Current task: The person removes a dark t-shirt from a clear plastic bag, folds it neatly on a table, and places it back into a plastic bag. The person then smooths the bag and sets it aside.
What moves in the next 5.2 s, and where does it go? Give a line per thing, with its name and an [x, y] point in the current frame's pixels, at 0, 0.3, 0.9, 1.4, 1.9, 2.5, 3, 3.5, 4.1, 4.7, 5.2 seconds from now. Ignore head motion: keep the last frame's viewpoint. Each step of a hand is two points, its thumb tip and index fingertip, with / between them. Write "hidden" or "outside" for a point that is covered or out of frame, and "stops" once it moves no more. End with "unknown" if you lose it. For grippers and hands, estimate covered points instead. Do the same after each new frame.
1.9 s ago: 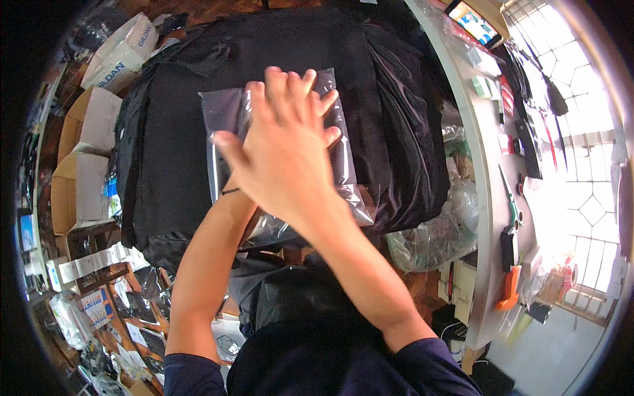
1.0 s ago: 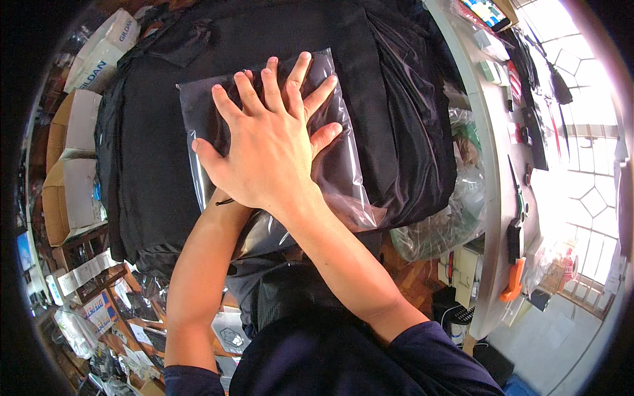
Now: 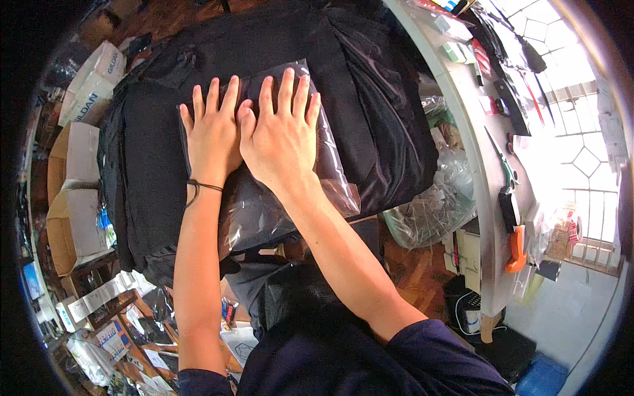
folded dark t-shirt in clear plastic bag: [266, 153] [267, 155] [260, 155] [263, 151] [254, 149] [255, 150] [313, 146] [440, 126] [297, 140] [304, 136] [311, 135]
left hand: [244, 107]/[232, 78] [250, 105]/[237, 77] [271, 170]/[262, 126] unknown
right hand: [249, 112]/[275, 78] [251, 109]/[279, 77] [381, 143]/[369, 148] [347, 174]/[363, 175] [285, 167]/[269, 128] [305, 224]/[269, 190] [431, 211]/[412, 171] [435, 147]/[461, 63] [421, 199]/[416, 193] [371, 207]/[372, 202] [357, 208]/[362, 205]

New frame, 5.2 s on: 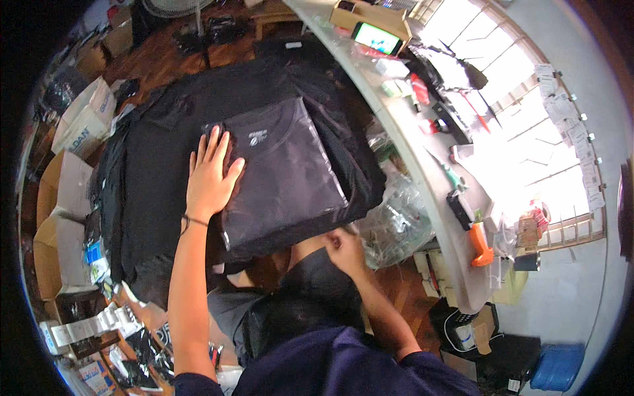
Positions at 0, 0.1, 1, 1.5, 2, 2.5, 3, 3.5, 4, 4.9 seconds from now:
folded dark t-shirt in clear plastic bag: [275, 170] [277, 173] [269, 183] [269, 183] [269, 183] [269, 183] [269, 183] [275, 183] [275, 187] [276, 178]
small white size sticker: hidden hidden hidden [305, 240] [291, 241] [289, 246] [290, 148] [276, 129] stops
left hand: [237, 163]/[225, 134] [238, 162]/[225, 133] [183, 195]/[188, 186] [312, 281]/[301, 240] [269, 260]/[289, 239] [245, 252]/[292, 248] [274, 190]/[267, 154] [275, 166]/[253, 135] [275, 165]/[254, 134] [222, 174]/[208, 183]
right hand: [323, 237]/[327, 235] [322, 239]/[326, 233] [349, 261]/[349, 255] [310, 241]/[311, 236] [306, 252]/[302, 241] [295, 244]/[291, 237] [292, 148]/[292, 149] [273, 127]/[278, 130] [275, 133]/[287, 129] [324, 155]/[342, 158]

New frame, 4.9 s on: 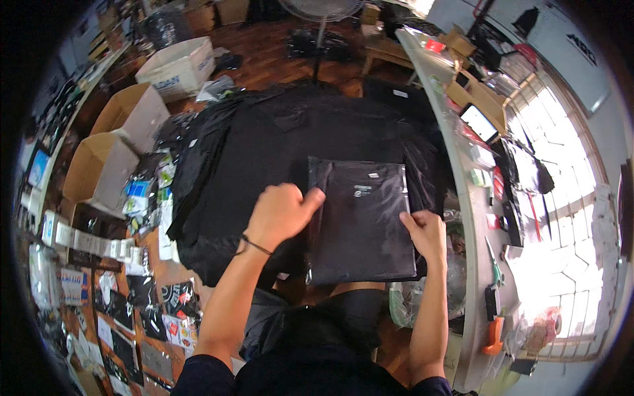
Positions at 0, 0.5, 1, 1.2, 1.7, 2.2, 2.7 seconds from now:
folded dark t-shirt in clear plastic bag: [360, 220] [388, 231] [247, 105] [132, 81] hidden hidden hidden
unfolded black t-shirt: [287, 163] [287, 163] [287, 163] [287, 163] [287, 163] [287, 163] [309, 169]
left hand: [317, 197]/[299, 197] [368, 240]/[362, 214] [232, 99]/[247, 96] [123, 79]/[140, 77] [194, 104]/[199, 101] [270, 230]/[259, 192] [272, 217]/[267, 210]
right hand: [404, 216]/[416, 224] [436, 243]/[448, 225] [461, 261]/[463, 247] [455, 256]/[455, 243] [443, 258]/[441, 238] [383, 261]/[387, 241] [374, 239]/[370, 220]

